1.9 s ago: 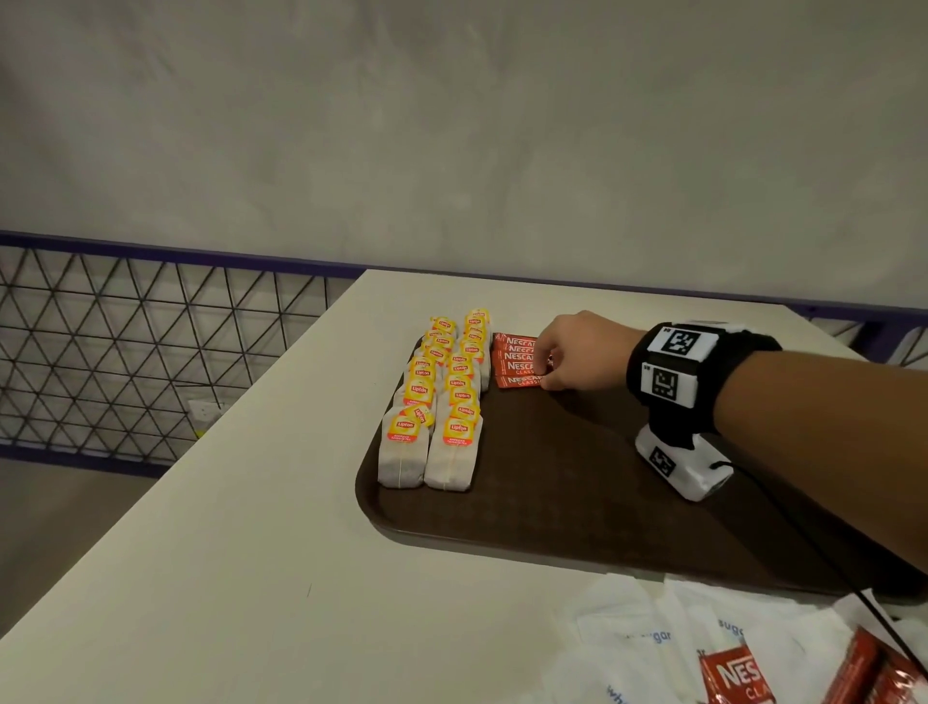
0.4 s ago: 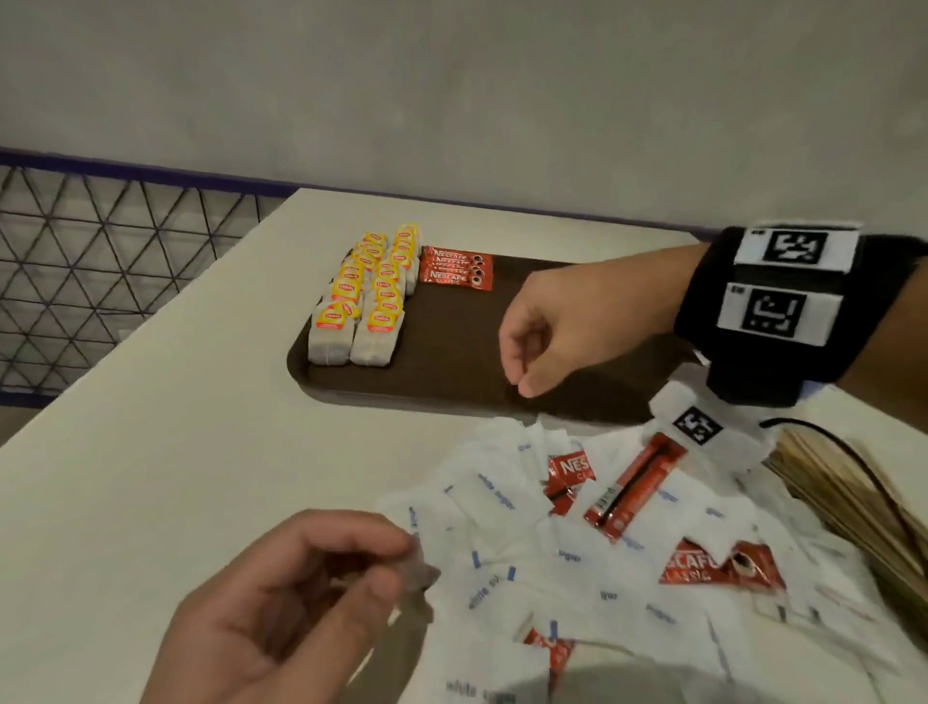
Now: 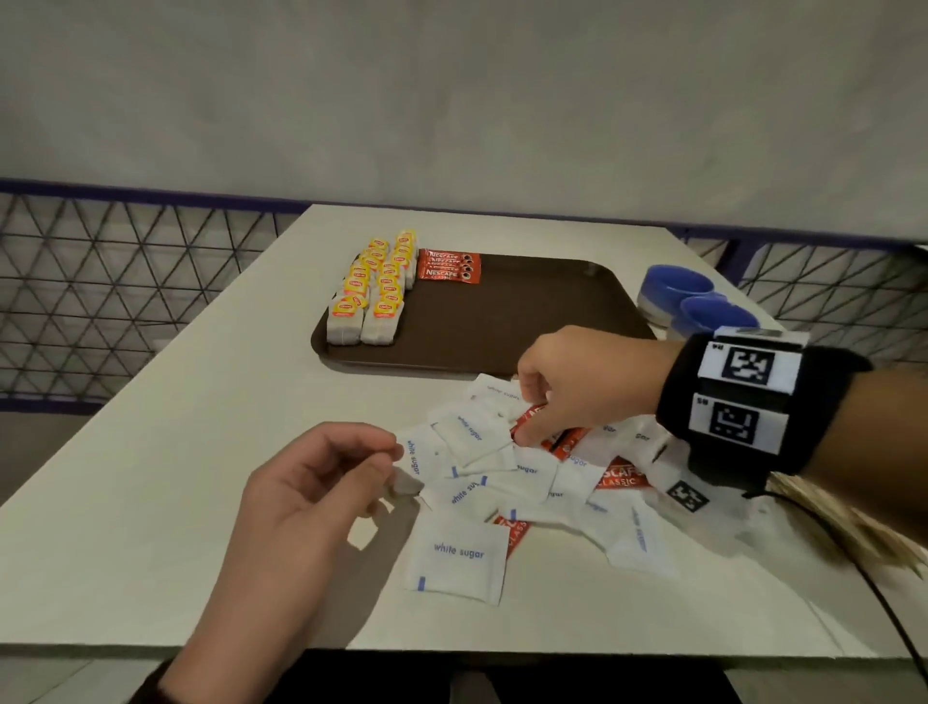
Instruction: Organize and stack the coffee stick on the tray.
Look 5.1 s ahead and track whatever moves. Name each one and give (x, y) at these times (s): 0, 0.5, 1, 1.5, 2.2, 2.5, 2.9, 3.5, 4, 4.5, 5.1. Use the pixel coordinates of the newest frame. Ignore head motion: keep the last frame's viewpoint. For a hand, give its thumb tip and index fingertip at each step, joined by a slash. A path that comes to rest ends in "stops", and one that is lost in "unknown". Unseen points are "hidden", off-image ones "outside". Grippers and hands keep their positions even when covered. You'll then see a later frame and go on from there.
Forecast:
red Nescafe coffee stick: (525, 425) (525, 429) (530, 394) (432, 459) (452, 476) (443, 473) (451, 476) (448, 498) (428, 349) (450, 310) (462, 289)
red Nescafe coffee stick: (568, 441) (568, 441) (568, 441) (567, 437) (564, 431) (559, 423) (556, 380) (445, 461) (432, 333) hidden hidden
left hand: (381, 471)/(393, 465) (376, 461)/(392, 452) (380, 461)/(397, 454) (418, 493)/(426, 471) (410, 490)/(421, 482) (406, 478)/(419, 482) (415, 477)/(427, 473) (415, 480)/(428, 459) (386, 456)/(362, 417) unknown
right hand: (508, 440)/(532, 413) (519, 434)/(508, 407) (556, 386)/(550, 387) (506, 472)/(506, 483) (568, 433)/(543, 418) (561, 418)/(548, 415) (548, 377)/(530, 374) (450, 471)/(440, 450) (449, 369)/(433, 349) unknown

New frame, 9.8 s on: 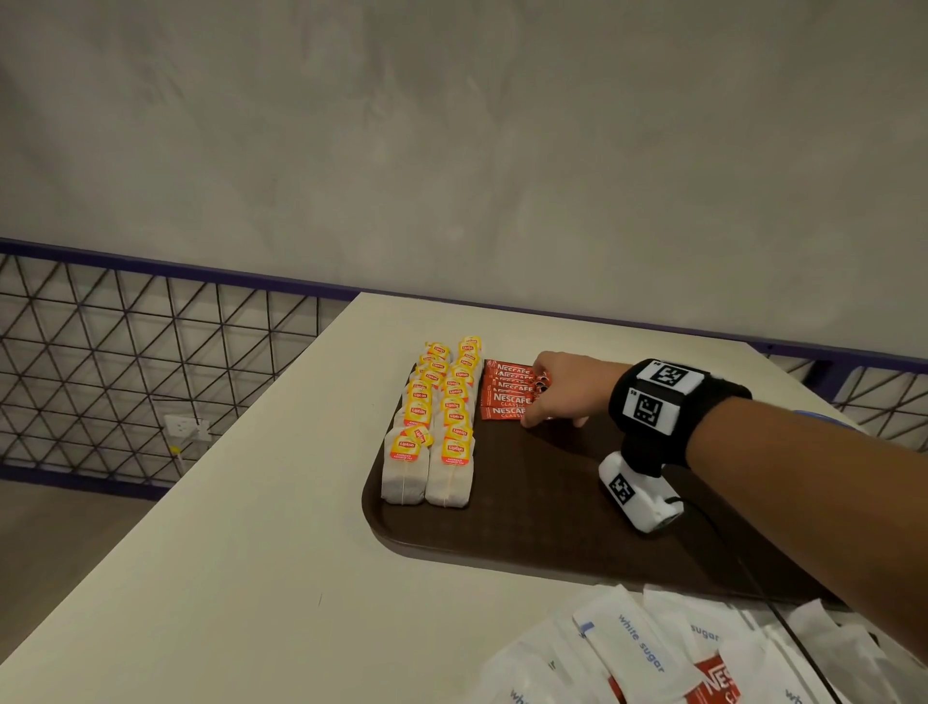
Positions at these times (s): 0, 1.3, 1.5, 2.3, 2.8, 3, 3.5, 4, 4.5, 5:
red Nescafe coffee stick: (715, 682) (715, 682) (715, 682) (715, 682) (715, 682) (715, 682) (715, 682) (733, 644) outside outside
red Nescafe coffee stick: hidden hidden hidden hidden hidden hidden outside outside (653, 703) (679, 702)

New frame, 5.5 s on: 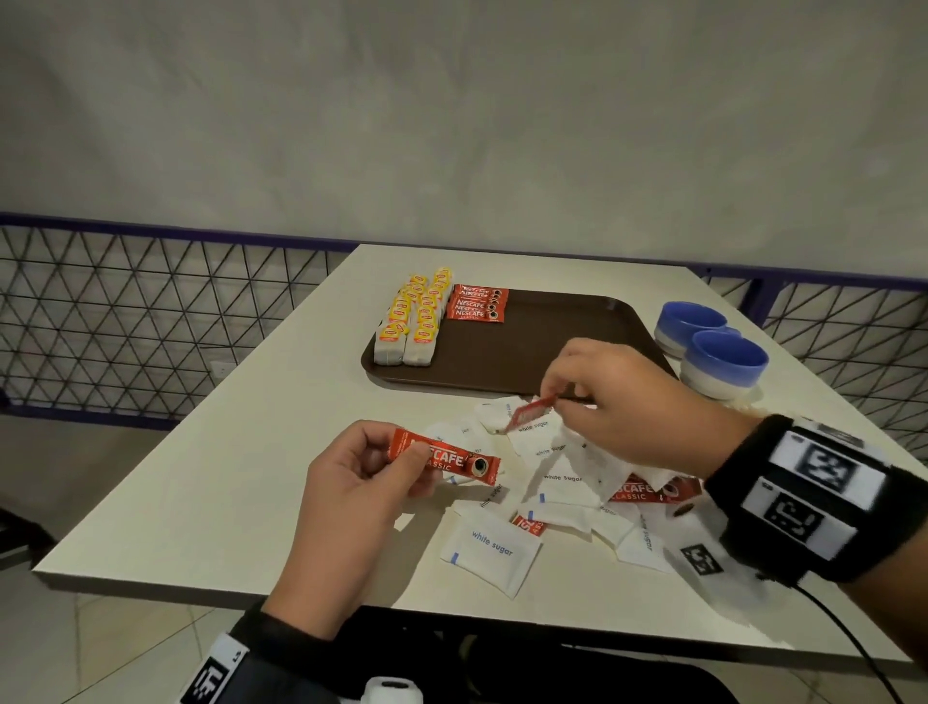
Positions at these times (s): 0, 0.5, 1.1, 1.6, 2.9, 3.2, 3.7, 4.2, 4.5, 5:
red Nescafe coffee stick: (445, 457) (496, 512) (494, 532) (491, 514) (457, 476) (476, 503) (465, 496) (461, 476) (441, 452) (452, 465)
red Nescafe coffee stick: (532, 412) (556, 473) (506, 488) (496, 491) (461, 452) (480, 474) (465, 473) (461, 453) (459, 404) (473, 325)
red Nescafe coffee stick: hidden hidden hidden hidden (744, 483) (565, 442) (466, 455) (463, 436) (456, 387) (473, 316)
left hand: (418, 448)/(420, 445) (465, 497)/(476, 461) (481, 513)/(480, 451) (478, 486)/(470, 482) (430, 461)/(430, 427) (450, 478)/(452, 448) (444, 475)/(444, 446) (435, 463)/(431, 433) (424, 451)/(416, 422) (436, 475)/(427, 469)
right hand: (552, 400)/(537, 404) (597, 501)/(583, 475) (561, 543)/(551, 551) (667, 477)/(665, 460) (736, 480)/(752, 468) (572, 450)/(589, 443) (485, 448)/(480, 449) (489, 452)/(472, 432) (485, 396)/(466, 386) (485, 319)/(486, 316)

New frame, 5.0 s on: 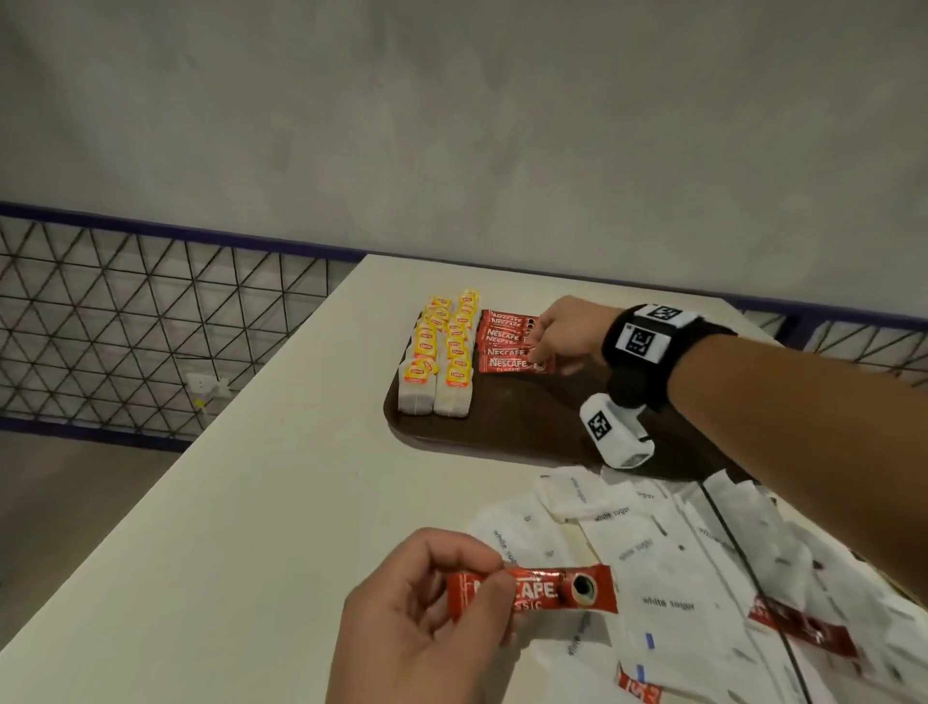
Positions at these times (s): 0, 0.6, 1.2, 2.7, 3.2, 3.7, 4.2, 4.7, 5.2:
red Nescafe coffee stick: (532, 591) (541, 591) (545, 592) (506, 365) (515, 366) stops
red Nescafe coffee stick: (795, 624) (795, 624) (795, 624) (795, 624) (795, 624) (788, 620) (817, 669) (724, 625) (709, 700)
red Nescafe coffee stick: (638, 685) (638, 685) (638, 685) (638, 685) (638, 685) (638, 685) (590, 663) (582, 663) (585, 654)
left hand: (510, 606)/(509, 612) (553, 643)/(527, 595) (551, 650)/(531, 591) (534, 612)/(520, 576) (528, 610)/(516, 589) outside/(630, 682) (591, 703)/(618, 650) outside/(609, 659) outside/(601, 701)
right hand: (530, 358)/(531, 355) (522, 355)/(529, 348) (530, 368)/(533, 364) (514, 366)/(520, 361) (623, 458)/(641, 464) (817, 644)/(828, 648) outside/(860, 699) (757, 664)/(764, 644) outside

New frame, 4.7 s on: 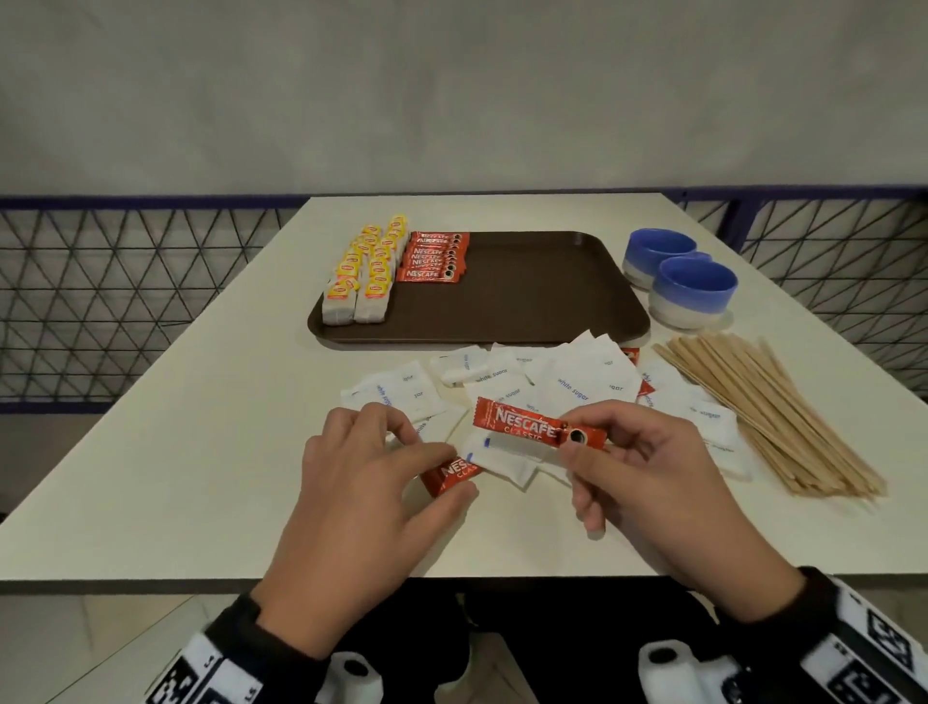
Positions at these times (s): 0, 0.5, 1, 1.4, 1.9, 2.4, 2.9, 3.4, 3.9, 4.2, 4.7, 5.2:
red Nescafe coffee stick: (538, 427) (514, 471) (491, 459) (472, 480) (463, 457) (449, 441) (450, 445) (448, 443) (445, 440) (446, 439) (425, 409) (393, 406)
red Nescafe coffee stick: (451, 475) (442, 463) (483, 450) (469, 462) (459, 449) (445, 434) (447, 438) (445, 437) (443, 433) (445, 432) (425, 402) (396, 397)
red Nescafe coffee stick: (629, 356) (629, 356) (629, 356) (629, 356) (629, 356) (629, 356) (664, 379) (703, 404) (686, 446) (694, 451) (692, 372) (436, 455)
red Nescafe coffee stick: (644, 388) (644, 388) (644, 388) (644, 388) (644, 388) (644, 388) (644, 388) (644, 388) (644, 398) (646, 396) (617, 342) (399, 392)
left hand: (472, 495)/(461, 464) (444, 481)/(434, 479) (413, 457)/(434, 446) (409, 459)/(435, 433) (422, 476)/(436, 453) (400, 460)/(418, 450) (398, 461)/(417, 459) (397, 458)/(416, 460) (395, 454)/(414, 453) (391, 452)/(413, 448) (375, 432)/(392, 415) (355, 413)/(374, 398)
right hand: (561, 449)/(554, 429) (545, 471)/(536, 466) (524, 465)/(527, 439) (508, 478)/(502, 452) (529, 439)/(534, 423) (640, 337)/(657, 347) (625, 355)/(635, 348) (647, 384)/(640, 371) (637, 406)/(646, 393) (639, 410)/(648, 403) (652, 307)/(639, 312) (437, 389)/(433, 384)

